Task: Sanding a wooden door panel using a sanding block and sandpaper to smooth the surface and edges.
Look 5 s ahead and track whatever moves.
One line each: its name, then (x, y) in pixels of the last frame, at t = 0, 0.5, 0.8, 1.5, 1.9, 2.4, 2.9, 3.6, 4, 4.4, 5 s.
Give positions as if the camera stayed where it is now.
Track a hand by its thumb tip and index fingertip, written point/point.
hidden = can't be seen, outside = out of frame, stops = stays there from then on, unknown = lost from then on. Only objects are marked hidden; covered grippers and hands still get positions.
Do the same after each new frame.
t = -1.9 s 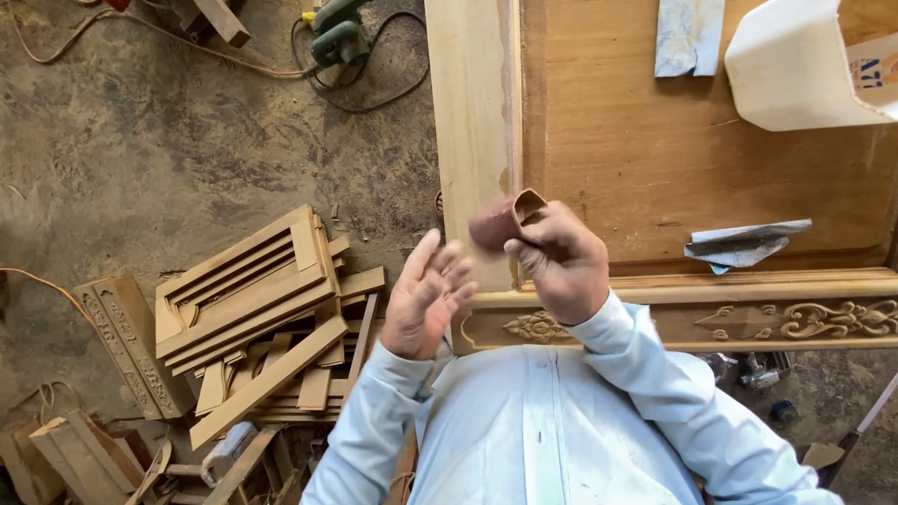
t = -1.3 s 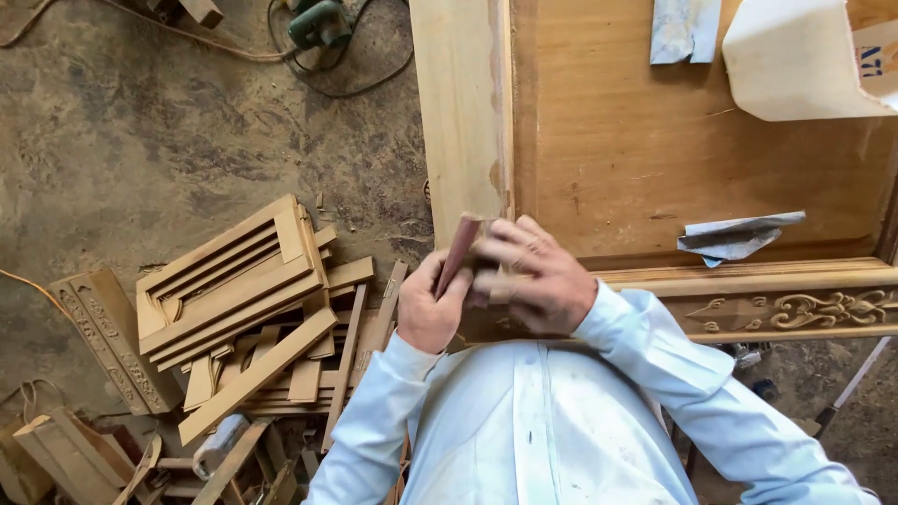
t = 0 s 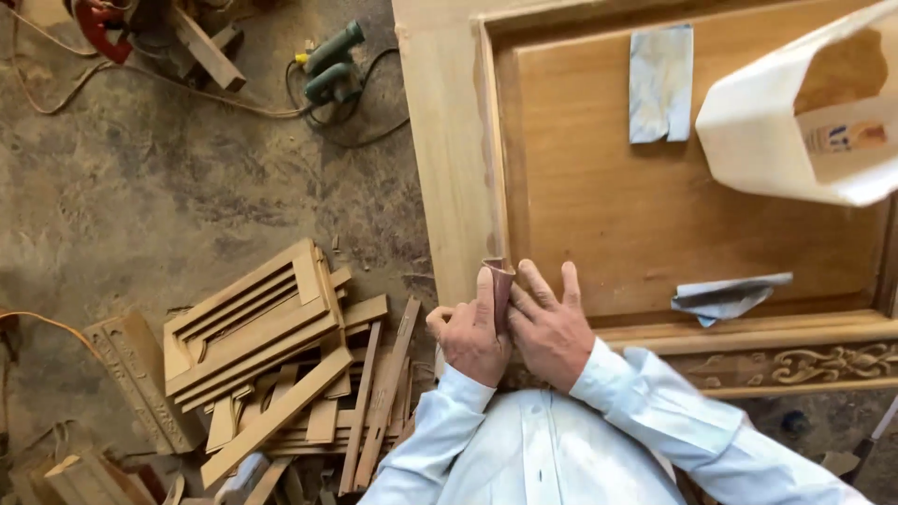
folded maroon sandpaper: (500, 292) (502, 275) (502, 272) (489, 86) (494, 87) (485, 17) (486, 10) (487, 119) (485, 103) (485, 69) (491, 44)
left hand: (500, 295)/(485, 257) (498, 267)/(482, 237) (485, 251)/(482, 222) (484, 105)/(464, 63) (477, 92)/(463, 51) (476, 36)/outside (474, 42)/outside (471, 124)/(468, 78) (471, 142)/(471, 94) (469, 98)/(462, 47) (470, 88)/(460, 29)
right hand: (515, 306)/(511, 305) (515, 284)/(513, 288) (514, 282)/(506, 257) (503, 132)/(505, 128) (516, 136)/(510, 132) (504, 85)/(501, 74) (503, 73)/(500, 69) (512, 141)/(500, 146) (488, 153)/(498, 154) (506, 125)/(507, 128) (524, 128)/(506, 97)

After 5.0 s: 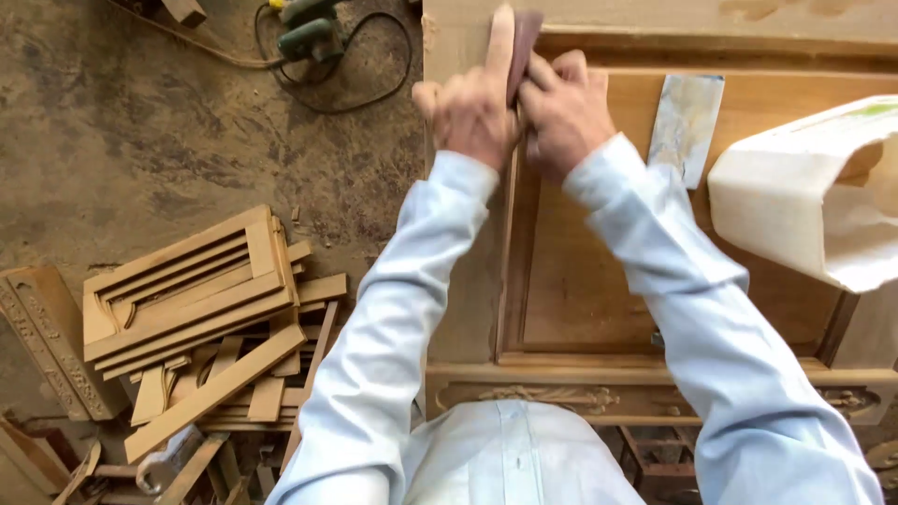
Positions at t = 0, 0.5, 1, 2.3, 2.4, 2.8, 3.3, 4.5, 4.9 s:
folded maroon sandpaper: (523, 53) (526, 90) (501, 275) (503, 347) (500, 318) (494, 260) (499, 303) (502, 280) (511, 384)
left hand: (495, 96)/(497, 33) (493, 143)/(494, 92) (494, 285)/(490, 243) (487, 334)/(490, 296) (490, 332)/(490, 292) (473, 285)/(480, 241) (473, 303)/(485, 261) (484, 273)/(489, 242) (498, 396)/(503, 362)
right hand: (538, 145)/(525, 110) (534, 142)/(528, 136) (517, 303)/(507, 301) (511, 348)/(506, 347) (509, 348)/(506, 344) (502, 297)/(492, 293) (508, 325)/(494, 312) (505, 327)/(499, 299) (511, 404)/(525, 357)

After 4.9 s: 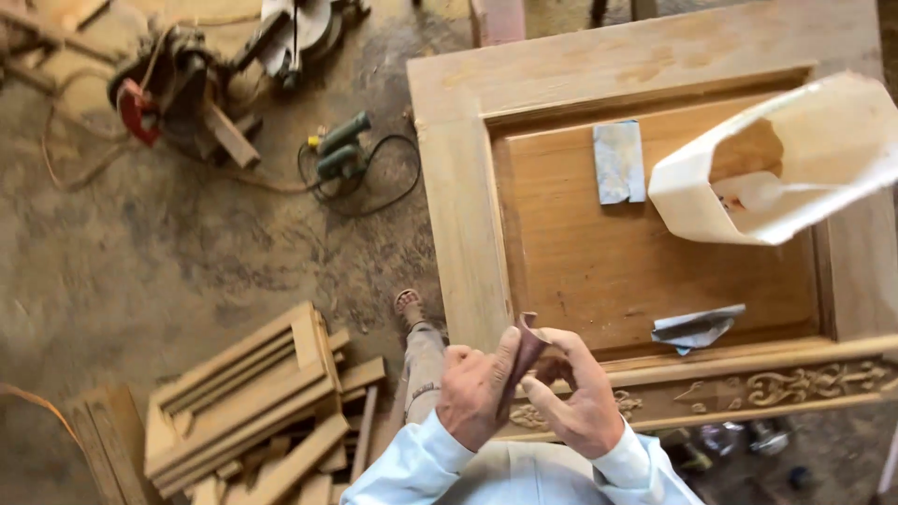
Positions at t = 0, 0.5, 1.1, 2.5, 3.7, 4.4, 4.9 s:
folded maroon sandpaper: (523, 358) (462, 398) (477, 378) (482, 353) (477, 353) (470, 337) (465, 343)
left hand: (514, 369)/(510, 332) (436, 393)/(456, 385) (491, 373)/(505, 381) (498, 339)/(511, 356) (480, 331)/(510, 358) (478, 335)/(507, 364) (473, 335)/(503, 361)
right hand: (529, 380)/(533, 337) (478, 408)/(491, 412) (464, 396)/(489, 389) (470, 362)/(497, 363) stops

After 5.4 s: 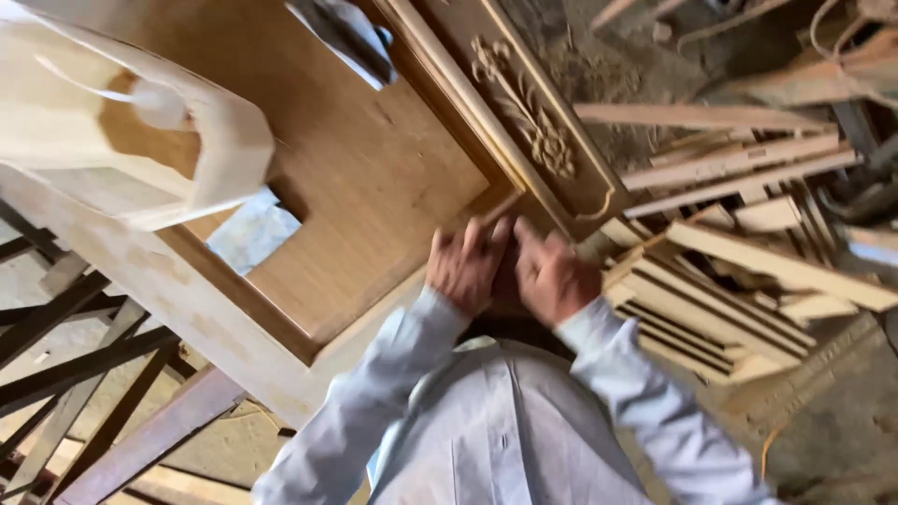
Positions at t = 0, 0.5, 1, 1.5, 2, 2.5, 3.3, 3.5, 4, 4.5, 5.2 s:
folded maroon sandpaper: (507, 267) (487, 276) (449, 308) (454, 306) (454, 302) (469, 283) (461, 293) (486, 271) (457, 290) (520, 309) (306, 356)
left hand: (501, 264)/(511, 225) (483, 263)/(498, 231) (443, 286)/(462, 261) (462, 288)/(473, 256) (465, 296)/(460, 263) (462, 273)/(468, 246) (455, 282)/(465, 255) (489, 281)/(482, 238) (464, 301)/(463, 254) (504, 298)/(507, 265) (317, 381)/(308, 395)
right hand: (530, 251)/(520, 222) (510, 264)/(504, 229) (471, 290)/(468, 261) (473, 293)/(469, 260) (472, 296)/(461, 258) (479, 277)/(472, 242) (478, 282)/(470, 245) (492, 267)/(483, 233) (475, 285)/(468, 252) (531, 278)/(518, 249) (407, 243)/(387, 232)

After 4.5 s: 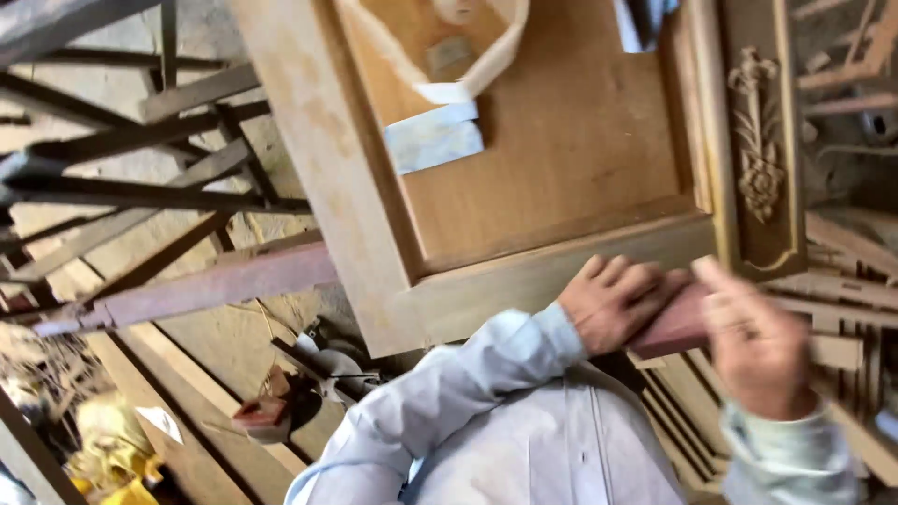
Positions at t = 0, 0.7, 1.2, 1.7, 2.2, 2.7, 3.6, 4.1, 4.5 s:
folded maroon sandpaper: (673, 321) (406, 276) (390, 214) outside (381, 159) (397, 152) (488, 402) (404, 367) (441, 319)
left hand: (658, 304)/(681, 274) (401, 306)/(391, 315) (376, 242)/(370, 245) outside/(306, 0) (358, 202)/(358, 192) (377, 204)/(372, 196) (467, 406)/(465, 391) (397, 376)/(386, 355) (420, 314)/(435, 299)
right hand: (720, 295)/(713, 263) (574, 212)/(561, 193) (568, 119)/(564, 85) (581, 124)/(581, 105) (541, 113)/(543, 80) (564, 124)/(553, 81) (549, 328)/(533, 289) (526, 333)/(525, 283) (544, 341)/(565, 300)

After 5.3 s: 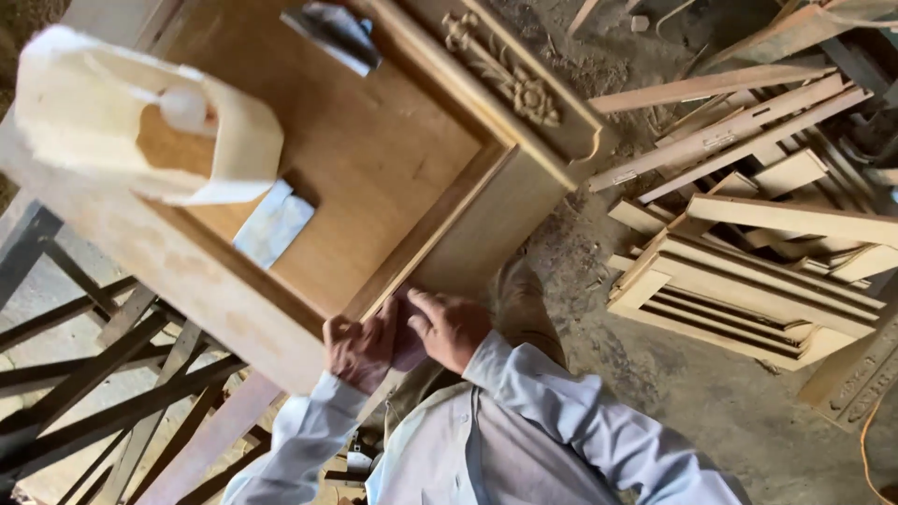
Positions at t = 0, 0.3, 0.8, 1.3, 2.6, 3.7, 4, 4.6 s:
folded maroon sandpaper: (406, 331) (493, 224) (408, 326) (240, 370) (187, 155) (206, 169) (60, 160) outside
crumpled grey-blue sandpaper: (334, 36) (334, 36) (334, 36) (334, 36) (334, 36) (184, 159) (56, 165) outside
cut-open white plastic jug: (152, 119) (152, 119) (152, 119) (152, 119) (152, 119) (177, 148) (24, 136) outside
left hand: (374, 328)/(393, 300) (477, 193)/(488, 184) (385, 342)/(383, 303) (246, 400)/(258, 384) (401, 111)/(378, 114) (235, 226)/(262, 229) (97, 224)/(125, 229) outside
right hand: (412, 317)/(408, 290) (509, 203)/(511, 189) (420, 313)/(419, 303) (413, 328)/(395, 302) (583, 94)/(560, 92) outside outside outside

